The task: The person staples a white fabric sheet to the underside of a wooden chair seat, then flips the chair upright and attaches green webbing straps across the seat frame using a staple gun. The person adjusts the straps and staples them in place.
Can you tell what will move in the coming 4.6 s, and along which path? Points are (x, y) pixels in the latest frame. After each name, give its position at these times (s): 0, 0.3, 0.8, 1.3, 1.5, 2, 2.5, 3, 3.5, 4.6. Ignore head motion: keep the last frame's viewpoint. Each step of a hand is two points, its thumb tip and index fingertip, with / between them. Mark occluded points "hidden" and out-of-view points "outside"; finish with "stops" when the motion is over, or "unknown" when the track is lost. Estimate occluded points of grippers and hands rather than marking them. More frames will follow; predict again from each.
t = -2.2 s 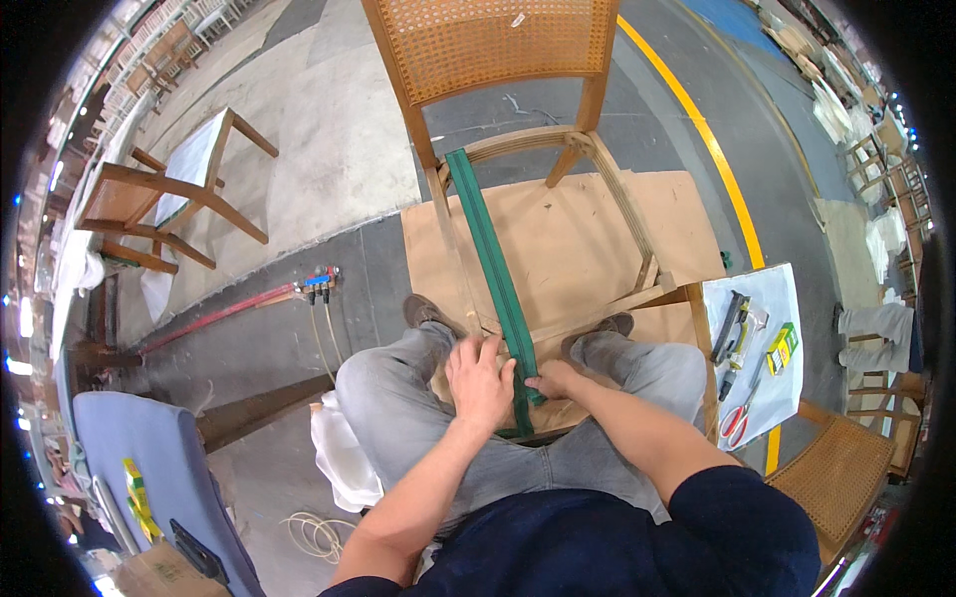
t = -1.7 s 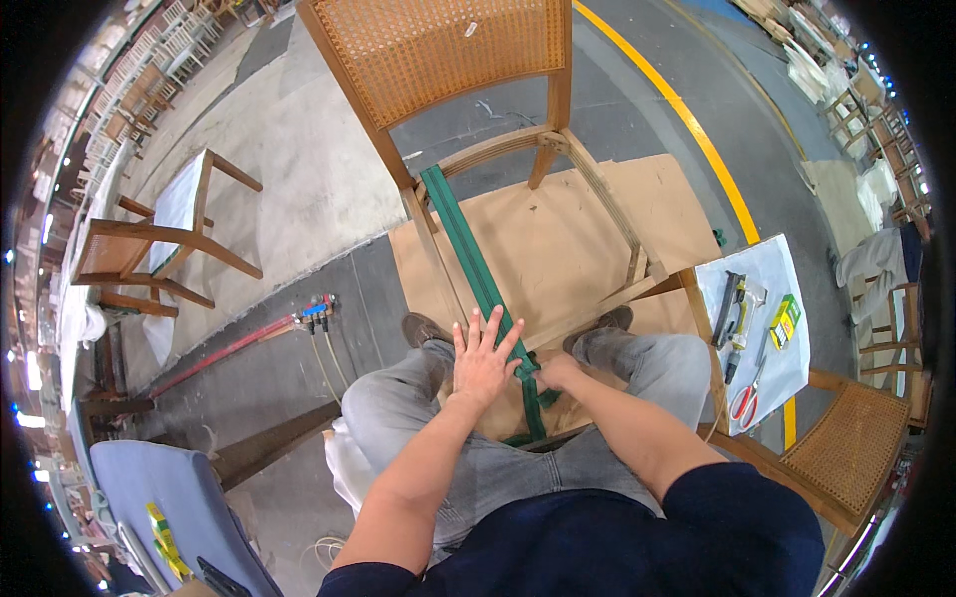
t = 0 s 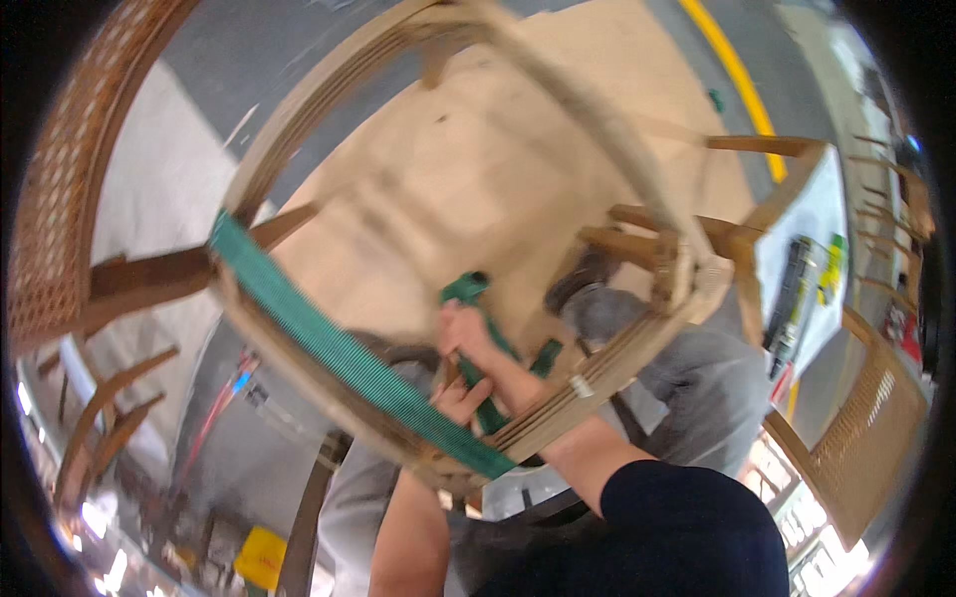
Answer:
pneumatic staple gun: (793, 296) (793, 296) (793, 296) (824, 289) (852, 387) (572, 538) (563, 530) (531, 549) outside outside
green webbing strap: (344, 358) (370, 378) (366, 458) (375, 449) (358, 444) (359, 439) (355, 435) (355, 438) (381, 459) (360, 440)
left hand: (491, 384)/(487, 384) (475, 373)/(482, 375) (486, 370)/(482, 359) (495, 362)/(498, 350) (478, 361)/(484, 351) (492, 351)/(495, 344) (496, 355)/(500, 344) (501, 358)/(503, 343) (467, 409)/(451, 399) (432, 416)/(460, 405)
right hand: (460, 296)/(458, 310) (438, 301)/(433, 328) (796, 307)/(798, 290) (818, 298)/(829, 267) (849, 368)/(857, 343) (541, 503)/(553, 487) (539, 487)/(556, 473) (522, 500)/(541, 487) (640, 512)/(641, 481) (585, 523)/(600, 509)

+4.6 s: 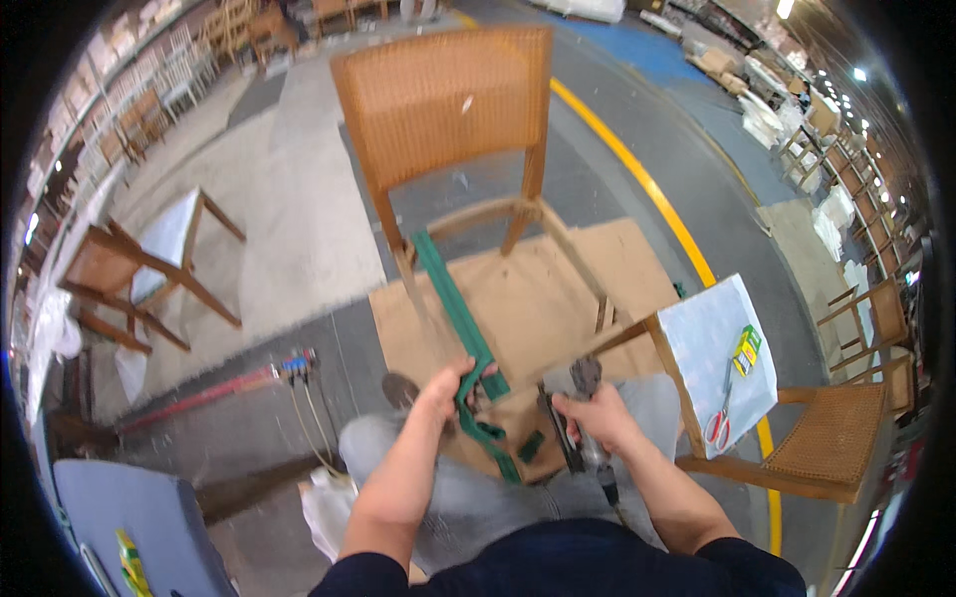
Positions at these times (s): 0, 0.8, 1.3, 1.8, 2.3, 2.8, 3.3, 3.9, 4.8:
pneumatic staple gun: (583, 407) (530, 400) (504, 409) (703, 342) (714, 339) (714, 349) stops
red-handled scissors: (720, 419) (720, 419) (720, 419) (720, 419) (720, 419) (720, 419) (736, 423) (571, 385) (743, 404)
green webbing strap: (456, 310) (448, 309) (445, 309) (456, 307) (471, 318) (460, 318) (467, 311) (474, 311) (466, 342)
left hand: (472, 356)/(486, 362) (483, 356)/(496, 362) (480, 353)/(494, 357) (497, 384)/(502, 384) (501, 406)/(494, 389) (482, 401)/(480, 395) (478, 375)/(493, 381) (471, 369)/(479, 380) (530, 407)/(527, 399)
right hand: (553, 398)/(562, 406) (518, 401)/(531, 410) (503, 409)/(515, 415) (697, 329)/(696, 336) (707, 311)/(698, 324) (693, 426)/(705, 415) (729, 419)/(730, 411) (573, 402)/(567, 373) (726, 408)/(741, 404)

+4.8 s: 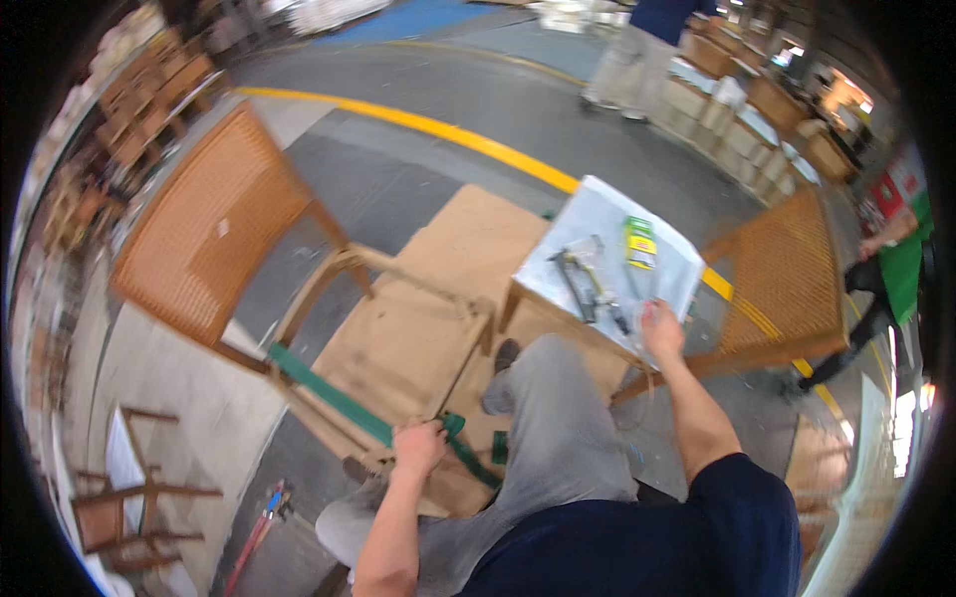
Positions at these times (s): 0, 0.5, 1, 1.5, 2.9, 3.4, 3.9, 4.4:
long green webbing strap: (466, 452) (473, 470) (417, 421) (438, 396) (431, 377) (455, 397) (439, 407) (451, 407)
cane-back wooden chair with open seat frame: (306, 296) (308, 329) (304, 343) stops
left hand: (448, 433)/(443, 427) (458, 473)/(455, 470) (363, 388)/(368, 378) (415, 400)/(392, 371) (487, 455)/(476, 450) (456, 488)/(444, 475) (419, 390)/(426, 385) (418, 394)/(422, 391)
right hand: (642, 312)/(657, 297) (632, 309)/(639, 292) (452, 464)/(447, 462) (429, 378)/(414, 369) (401, 348)/(395, 353) (434, 368)/(428, 365) (453, 402)/(444, 395) (439, 381)/(434, 375)

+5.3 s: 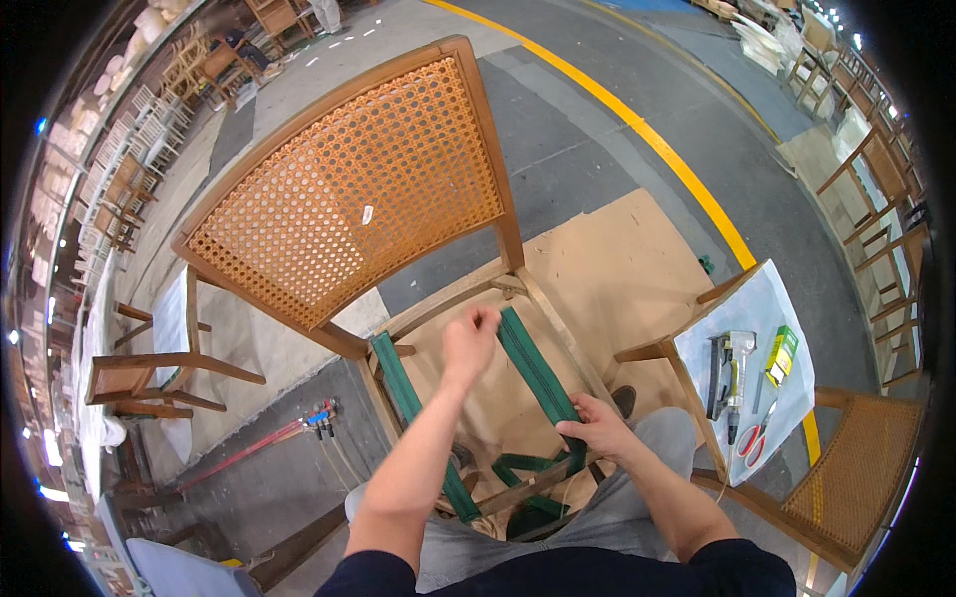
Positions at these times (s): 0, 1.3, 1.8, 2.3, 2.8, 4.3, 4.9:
pneumatic staple gun: (729, 373) (734, 341) (531, 289) (518, 286) (518, 286) (523, 286) (730, 342)
left hand: (495, 313)/(492, 316) (478, 276)/(474, 277) (489, 284)/(485, 275) (490, 285)/(486, 274) (495, 297)/(486, 291) (512, 297)/(513, 306) (572, 453)/(587, 458)
right hand: (556, 426)/(552, 405) (723, 342)/(730, 332) (512, 278)/(521, 283) (500, 274)/(508, 282) (499, 277)/(510, 280) (502, 278)/(512, 285) (731, 316)/(729, 324)

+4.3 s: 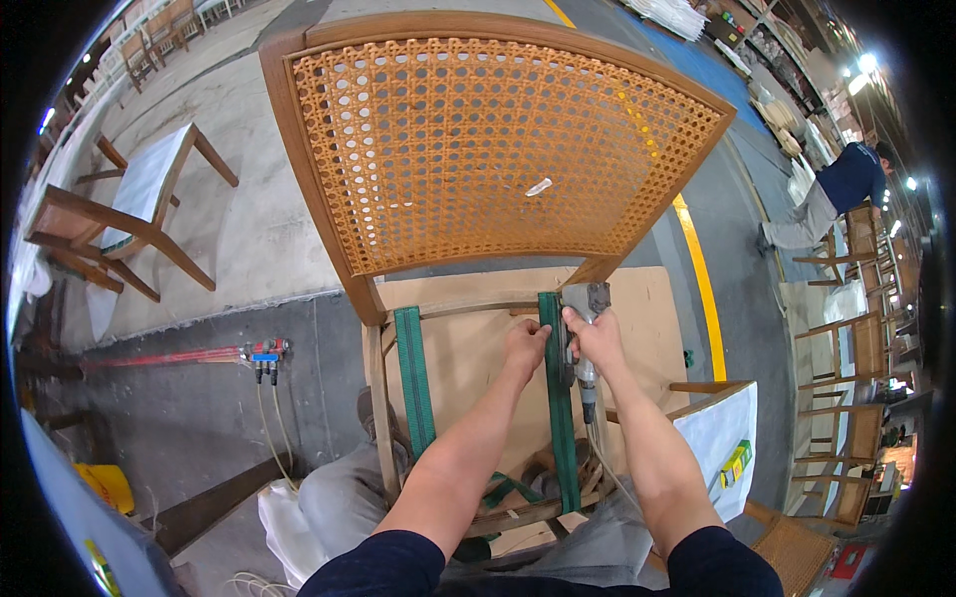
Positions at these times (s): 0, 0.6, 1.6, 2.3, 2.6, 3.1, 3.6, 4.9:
pneumatic staple gun: (583, 325) (714, 439) (698, 468) stops
long green webbing strap: (560, 403) (547, 417) (543, 406) (533, 372) (524, 369) (528, 376) (518, 366) (478, 374)
left hand: (548, 325)/(543, 333) (559, 496)/(567, 503) (557, 495)/(562, 505) (560, 481)/(525, 469) (553, 474)/(518, 463) (551, 476)/(517, 465) (552, 477)/(520, 467) (514, 433)/(520, 441)
right hand: (565, 308)/(568, 319) (727, 420)/(719, 426) (554, 477)/(552, 481) (528, 476)/(535, 471) (553, 459)/(519, 475) (560, 457)/(542, 456) (535, 452)/(530, 444) (504, 443)/(495, 442)

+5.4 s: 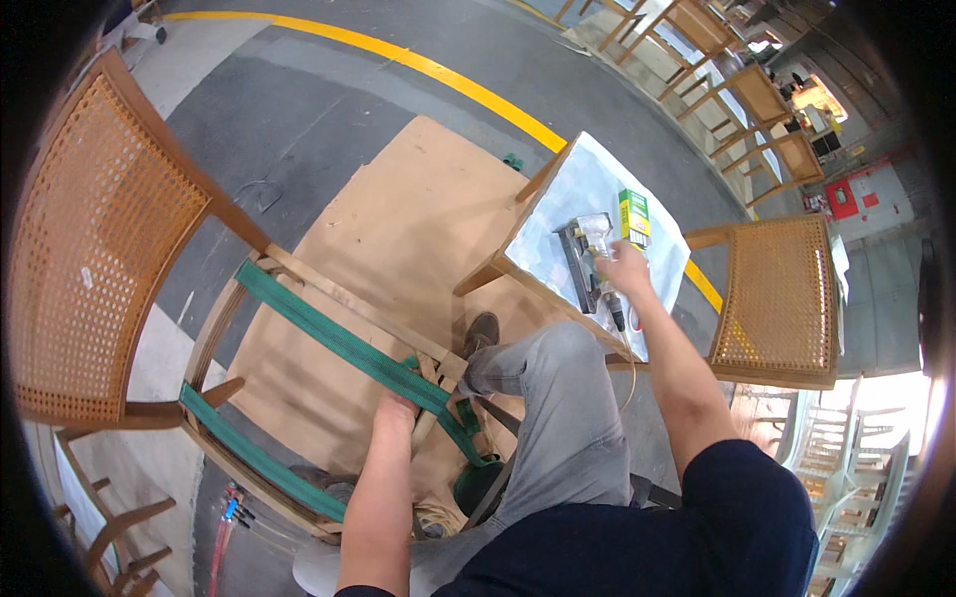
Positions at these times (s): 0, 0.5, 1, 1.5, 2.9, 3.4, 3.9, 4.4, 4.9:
pneumatic staple gun: (589, 260) (615, 265) (487, 396) (477, 402) (524, 391) (481, 396) (473, 400) (466, 414) (592, 251)
long green webbing strap: (344, 340) (335, 336) (349, 316) (347, 315) (349, 337) (325, 338) (320, 332) (321, 333) (331, 339)
left hand: (399, 353)/(416, 348) (394, 353)/(405, 346) (408, 333)/(420, 327) (410, 332)/(422, 329) (478, 413)/(467, 396) (386, 370)/(412, 370) (386, 371)/(415, 372) (389, 374)/(416, 370) (411, 398)/(425, 396)
right hand: (595, 259)/(612, 245) (598, 273)/(598, 247) (468, 412)/(482, 402) (463, 417)/(472, 404) (501, 392)/(500, 386) (458, 402)/(466, 396) (453, 408)/(455, 398) (449, 420)/(451, 411) (579, 224)/(579, 237)

